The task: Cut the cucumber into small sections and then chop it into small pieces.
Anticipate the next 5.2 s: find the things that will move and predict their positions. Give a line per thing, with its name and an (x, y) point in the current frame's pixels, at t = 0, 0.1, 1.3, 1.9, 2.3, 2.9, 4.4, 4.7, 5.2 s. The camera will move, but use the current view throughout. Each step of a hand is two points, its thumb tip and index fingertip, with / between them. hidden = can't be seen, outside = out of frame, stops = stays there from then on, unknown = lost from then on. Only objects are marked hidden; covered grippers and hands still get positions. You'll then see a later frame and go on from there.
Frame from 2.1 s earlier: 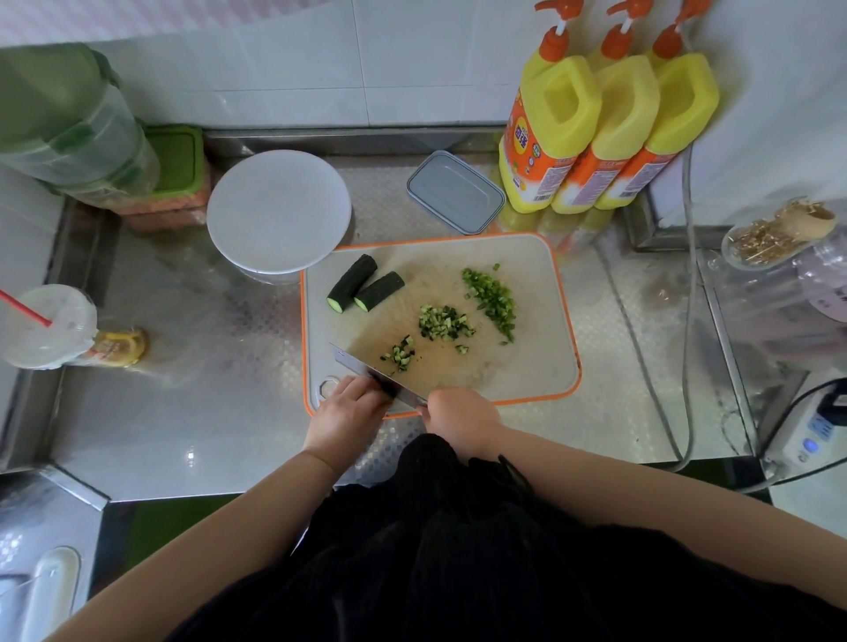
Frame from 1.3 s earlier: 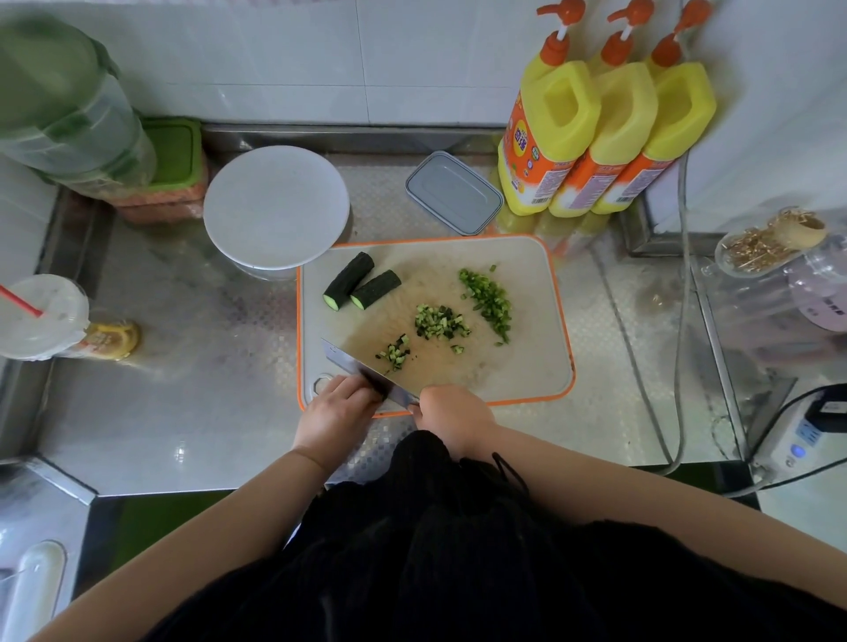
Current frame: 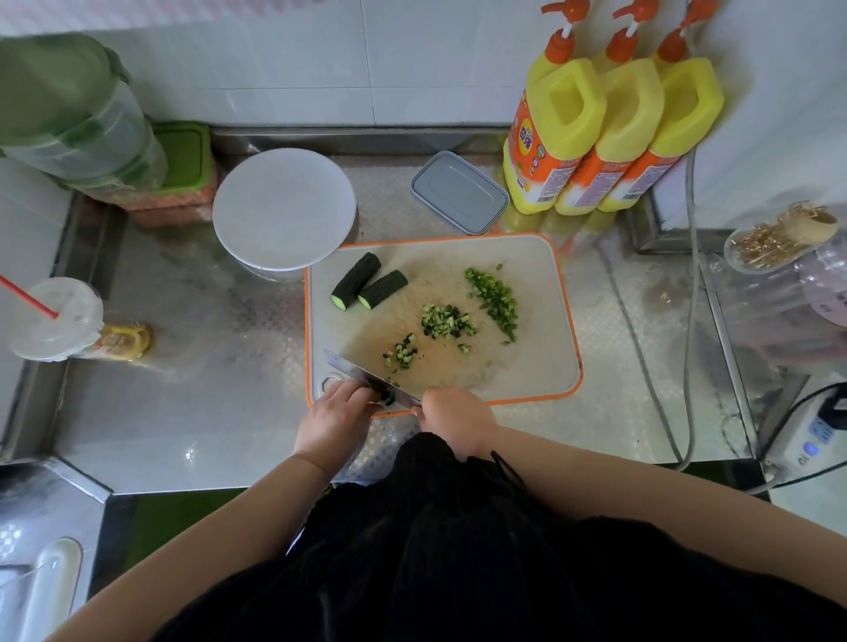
steel cleaver with black handle: (373, 379) (378, 374) (376, 373) (368, 376) (375, 361) (393, 357) (457, 310) (461, 335) (458, 351)
left hand: (375, 400)/(369, 402) (375, 401)/(369, 401) (371, 398)/(367, 402) (365, 401)/(369, 404) (364, 404)/(370, 400) (362, 371)/(367, 373) (390, 349)/(392, 337) (363, 334)/(382, 307) (499, 372)/(509, 341)
right hand: (416, 406)/(432, 417) (415, 401)/(433, 412) (415, 392)/(432, 405) (410, 399)/(426, 410) (410, 390)/(426, 402) (431, 383)/(452, 399) (481, 351)/(500, 370) (491, 366)/(513, 358) (494, 379)/(514, 362)

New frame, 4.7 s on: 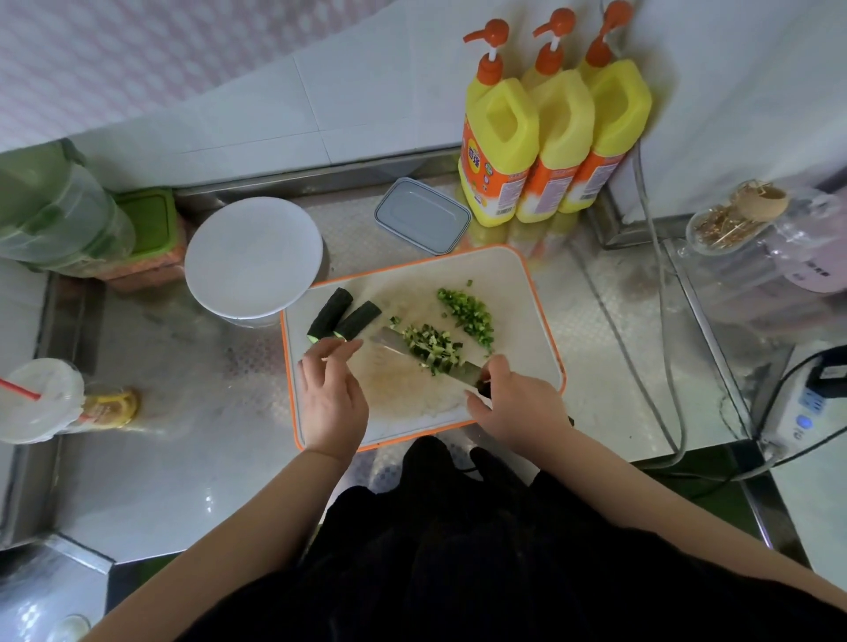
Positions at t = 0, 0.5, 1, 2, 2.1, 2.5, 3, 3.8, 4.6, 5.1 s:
steel cleaver with black handle: (434, 359) (434, 375) (474, 379) (499, 374) (502, 366) (496, 342) (478, 335) (399, 350) (365, 367) (369, 362)
shorter cucumber section: (357, 320) (357, 320) (357, 320) (357, 320) (357, 320) (357, 320) (361, 317) (365, 381) (372, 389) (372, 391)
left hand: (336, 372)/(352, 342) (476, 390)/(484, 356) (459, 372)/(466, 340) (432, 336)/(426, 311) (420, 329)/(416, 310) (393, 339)/(413, 309) (353, 328)/(347, 301) (362, 392)/(359, 369) (369, 393)/(366, 391) (369, 391)/(355, 387)
right hand: (467, 386)/(489, 374) (473, 397)/(491, 377) (491, 432)/(509, 405) (539, 433)/(559, 417) (540, 425)/(561, 410) (530, 382)/(527, 392) (516, 371)/(514, 388) (439, 379)/(457, 393) (410, 401)/(412, 400) (413, 395)/(422, 407)

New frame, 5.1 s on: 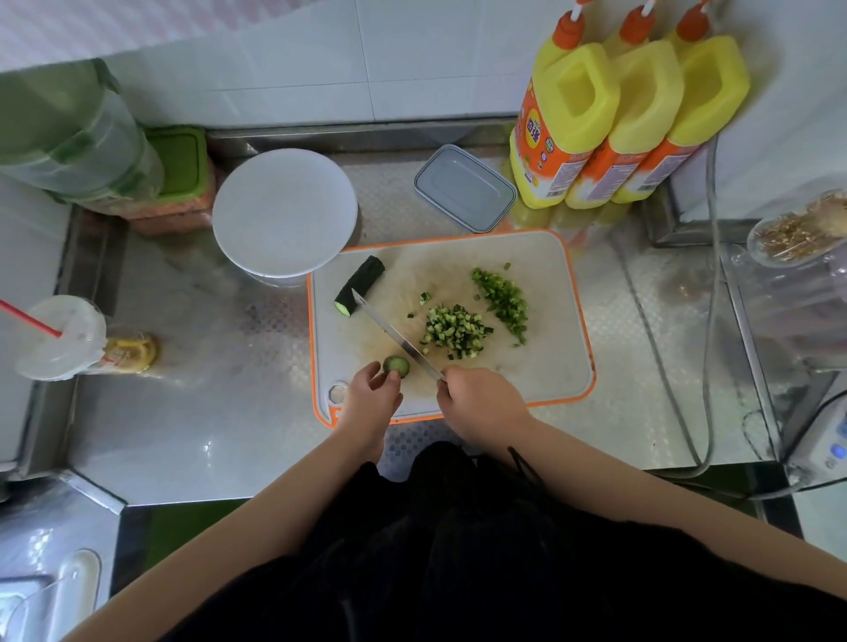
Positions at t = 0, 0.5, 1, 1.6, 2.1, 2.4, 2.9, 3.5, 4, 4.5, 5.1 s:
steel cleaver with black handle: (400, 339) (395, 348) (396, 352) (393, 354) (393, 354) (393, 354) (396, 356) (396, 353) (403, 349) (408, 332) (388, 358)
left hand: (394, 367)/(378, 360) (391, 362)/(395, 364) (391, 365)/(397, 364) (389, 367)/(393, 365) (388, 366)/(392, 363) (388, 367)/(391, 363) (388, 368)/(394, 370) stops
right hand: (442, 377)/(450, 391) (441, 386)/(450, 392) (442, 390)/(449, 394) (430, 387)/(436, 390) (426, 381)/(428, 386) (423, 380)/(429, 386) (429, 383)/(433, 387) (438, 389)/(439, 390) (437, 384)/(443, 393) (440, 373)/(442, 359) (437, 397)/(434, 385)

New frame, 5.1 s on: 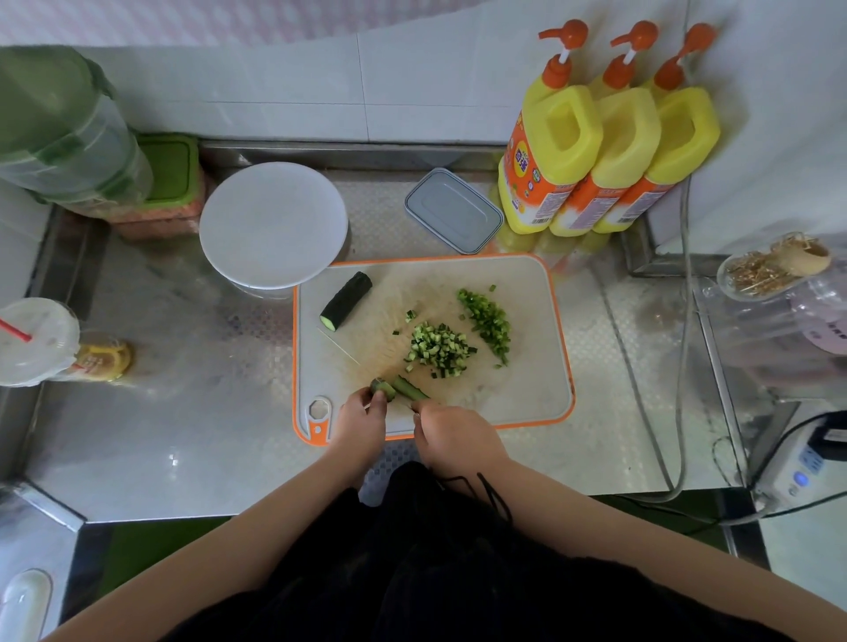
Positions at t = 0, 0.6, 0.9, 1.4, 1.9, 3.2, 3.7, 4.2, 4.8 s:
steel cleaver with black handle: (372, 375) (372, 376) (371, 374) (376, 375) (382, 381) (394, 382) stops
right hand: (420, 415)/(417, 403) (420, 416)/(418, 408) (417, 415)/(416, 410) (411, 414)/(411, 405) (415, 420)/(418, 416) (420, 428)/(424, 405) (415, 425)/(418, 369) (420, 430)/(426, 364) (414, 435)/(428, 432)

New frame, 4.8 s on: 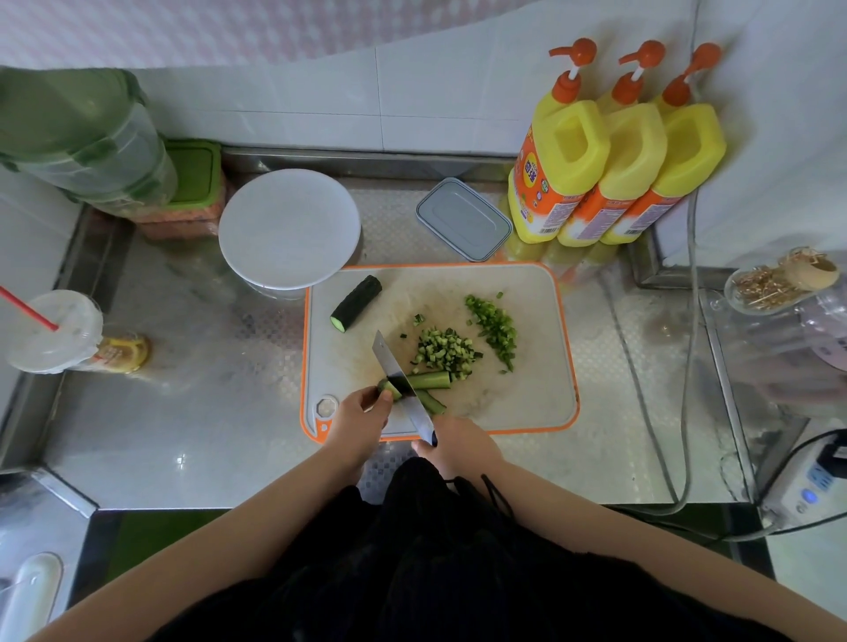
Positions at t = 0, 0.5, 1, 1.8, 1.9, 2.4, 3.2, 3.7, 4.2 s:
steel cleaver with black handle: (402, 385) (389, 380) (378, 378) (381, 379) (382, 378) (387, 382) (390, 382) (388, 381) (393, 386)
left hand: (384, 386)/(382, 387) (388, 386)/(382, 389) (390, 385)/(384, 390) (389, 386)/(384, 389) (390, 386)/(384, 388) (389, 389)/(385, 389) (388, 391)/(381, 386) (392, 389)/(378, 341) (392, 388)/(381, 341)
right hand: (418, 435)/(432, 434) (424, 417)/(428, 417) (426, 425)/(423, 416) (428, 426)/(423, 413) (429, 425)/(423, 413) (420, 425)/(421, 422) (416, 423)/(418, 424) (401, 402)/(418, 426) (399, 371)/(406, 374)

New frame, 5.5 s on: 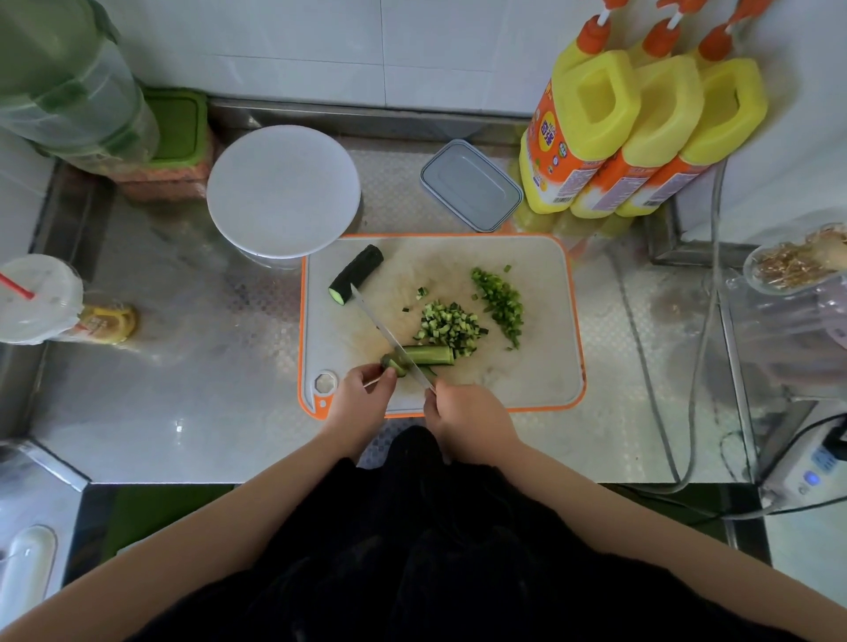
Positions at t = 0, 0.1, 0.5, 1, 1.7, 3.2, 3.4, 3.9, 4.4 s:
steel cleaver with black handle: (394, 340) (392, 345) (387, 354) (386, 356) (389, 359) (404, 351) (403, 341) (403, 342) (390, 342)
left hand: (391, 367)/(380, 367) (390, 366)/(381, 366) (391, 363)/(381, 365) (392, 362)/(381, 363) (392, 366)/(382, 365) (391, 368)/(369, 322) (390, 367)/(372, 323) (392, 364)/(383, 364) (393, 366)/(384, 365)
right hand: (426, 387)/(434, 401) (427, 389)/(430, 386) (426, 399)/(428, 387) (430, 400)/(429, 390) (415, 395)/(419, 395) (415, 397)/(434, 332) (418, 395)/(417, 341) (424, 383)/(464, 329) (424, 390)/(428, 388)

